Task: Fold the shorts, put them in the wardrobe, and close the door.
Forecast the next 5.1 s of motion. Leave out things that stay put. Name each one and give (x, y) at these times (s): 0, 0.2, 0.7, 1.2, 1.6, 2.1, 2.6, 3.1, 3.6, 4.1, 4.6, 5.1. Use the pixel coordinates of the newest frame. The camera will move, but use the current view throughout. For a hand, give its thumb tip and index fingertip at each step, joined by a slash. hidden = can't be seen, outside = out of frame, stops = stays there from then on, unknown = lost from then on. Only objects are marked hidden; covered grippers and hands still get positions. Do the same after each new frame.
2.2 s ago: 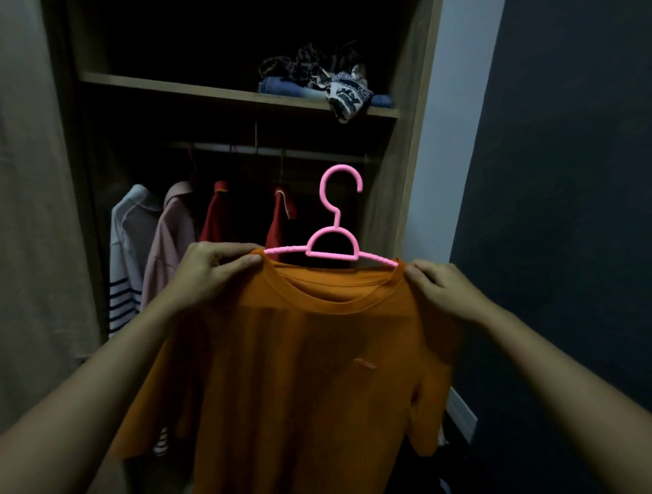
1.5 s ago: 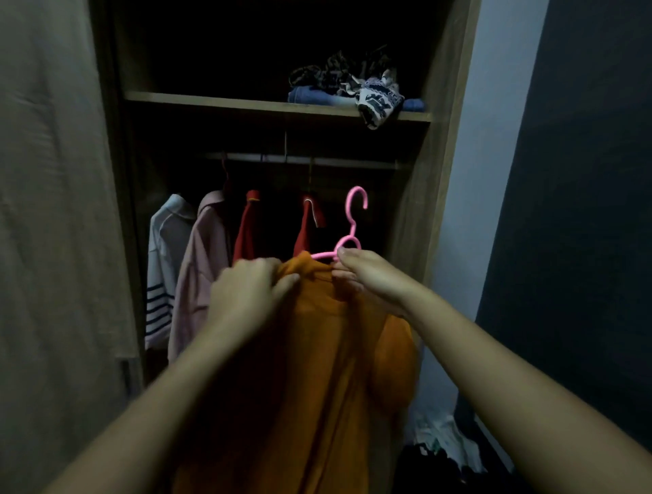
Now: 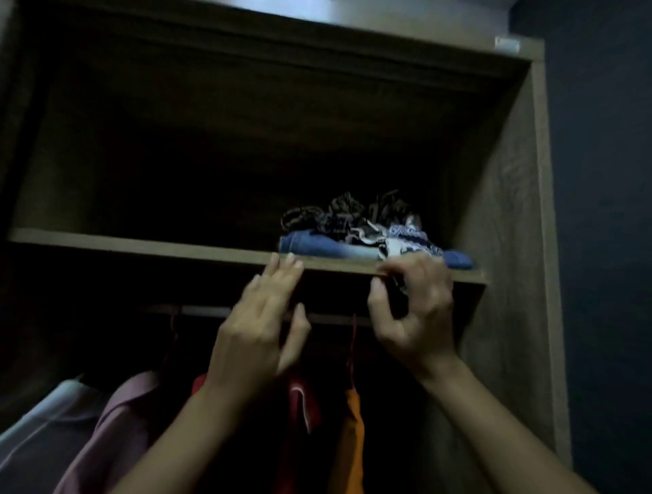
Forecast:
black and white patterned shorts: (372, 229) (357, 224) (351, 225) (402, 181) (490, 329) hidden hidden hidden hidden hidden hidden hidden
left hand: (300, 300)/(294, 256) (334, 257)/(317, 217) (347, 260)/(326, 216) (346, 165)/(343, 160) outside outside/(145, 493) unknown
right hand: (375, 266)/(378, 252) (354, 231)/(378, 196) (349, 213)/(346, 187) (468, 52)/(472, 49) outside unknown

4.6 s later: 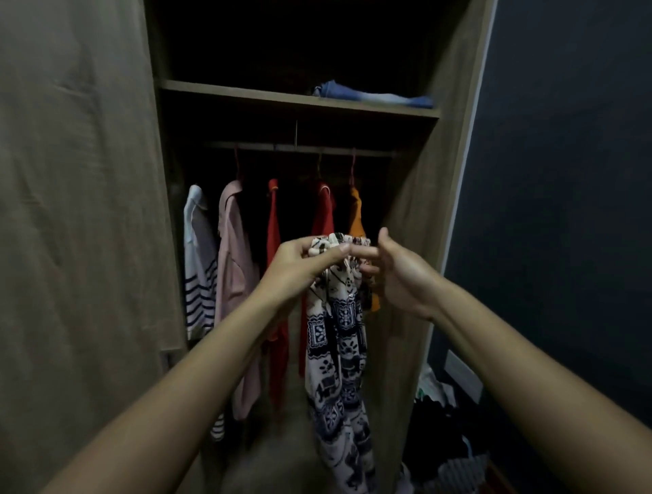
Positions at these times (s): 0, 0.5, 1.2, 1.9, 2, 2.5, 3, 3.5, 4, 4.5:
black and white patterned shorts: (338, 356) (333, 354) (367, 310) (371, 353) (363, 354) (318, 374) (334, 362) (389, 330) (418, 320) (451, 299)
left hand: (347, 245)/(348, 246) (318, 236)/(330, 217) (351, 228)/(332, 222) (346, 222)/(333, 199) (349, 234)/(338, 211) (331, 263)/(307, 243) (314, 315)/(300, 291) (347, 345)/(344, 362) (369, 364)/(358, 356) (342, 366)/(339, 355)
right hand: (376, 229)/(336, 249) (362, 247)/(355, 242) (372, 200)/(396, 192) (385, 211)/(424, 198) (383, 229)/(411, 196) (341, 268)/(341, 259) (337, 249)/(342, 238) (372, 197)/(377, 191) (446, 182)/(443, 172) (518, 177)/(510, 184)

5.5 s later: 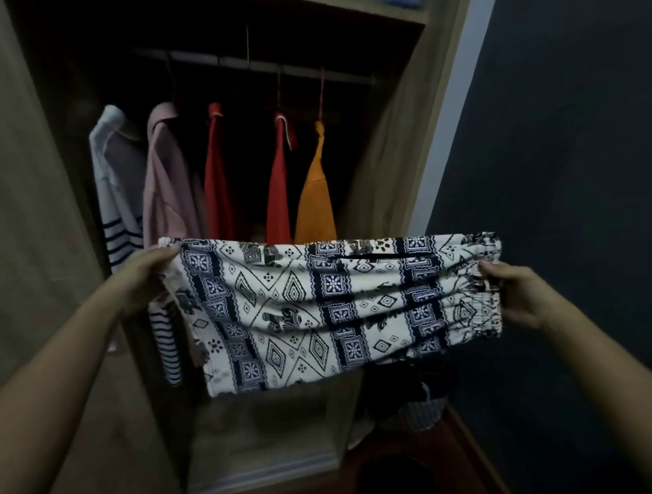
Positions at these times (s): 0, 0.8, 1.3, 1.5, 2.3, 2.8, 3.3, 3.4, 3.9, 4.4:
black and white patterned shorts: (331, 306) (313, 333) (313, 322) (323, 296) (316, 264) (326, 279) (344, 270) (334, 276) (311, 281) (304, 213)
left hand: (187, 247)/(192, 260) (322, 230)/(320, 252) (342, 247)/(337, 246) (330, 229)/(338, 219) (255, 236)/(257, 205) (300, 252)/(291, 226) (303, 251)/(302, 226) (324, 251)/(317, 225) (331, 221)/(333, 216) (269, 139)/(270, 143)
right hand: (478, 268)/(462, 268) (328, 255)/(344, 259) (368, 296)/(350, 259) (376, 264)/(371, 263) (364, 245)/(374, 174) (373, 242)/(391, 174) (375, 232)/(394, 170) (379, 226)/(397, 167) (424, 269)/(396, 260) (382, 294)/(336, 293)

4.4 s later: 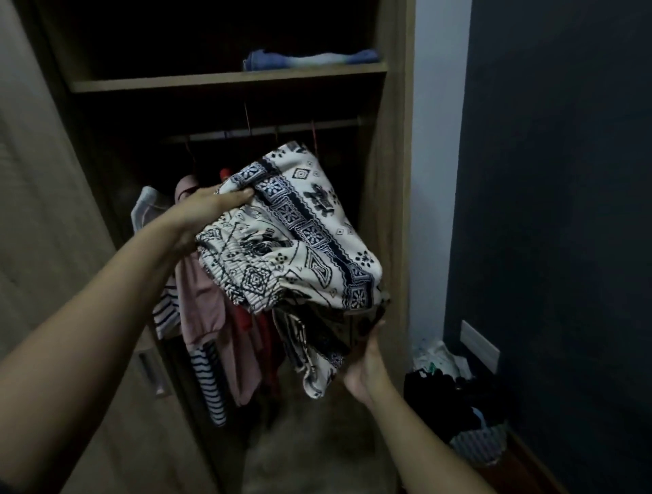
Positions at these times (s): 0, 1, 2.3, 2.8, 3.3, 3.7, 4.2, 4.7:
black and white patterned shorts: (295, 250) (330, 302) (341, 169) outside (305, 21) (309, 39) (305, 27) (303, 40)
left hand: (255, 195)/(259, 197) (317, 317)/(318, 288) (282, 185)/(291, 164) outside (266, 28)/outside (295, 51)/(295, 24) (258, 31)/outside (194, 228)/(185, 202)
right hand: (377, 312)/(342, 318) (365, 278)/(321, 276) (358, 152)/(356, 144) outside (329, 18)/(331, 14) (342, 29)/(345, 18) (336, 40)/(341, 10) (231, 287)/(232, 274)

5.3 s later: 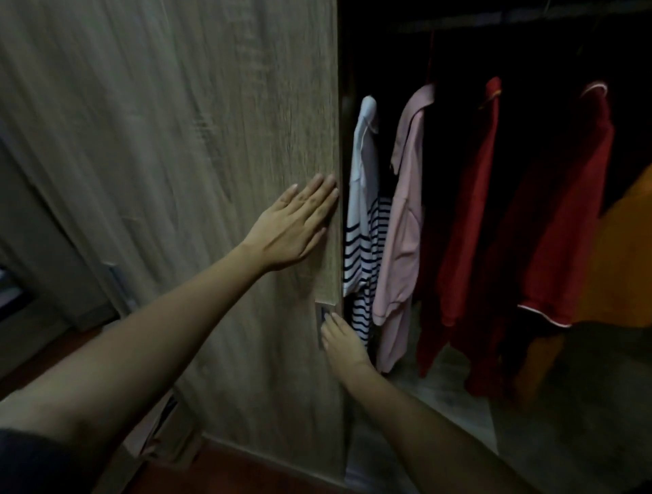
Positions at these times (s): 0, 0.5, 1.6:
wooden sliding wardrobe door: (209, 214) (265, 213) outside
left hand: (325, 223)/(333, 184) (381, 228)/(399, 192) outside
right hand: (321, 350)/(311, 325) (364, 358)/(358, 339) outside/(638, 394)

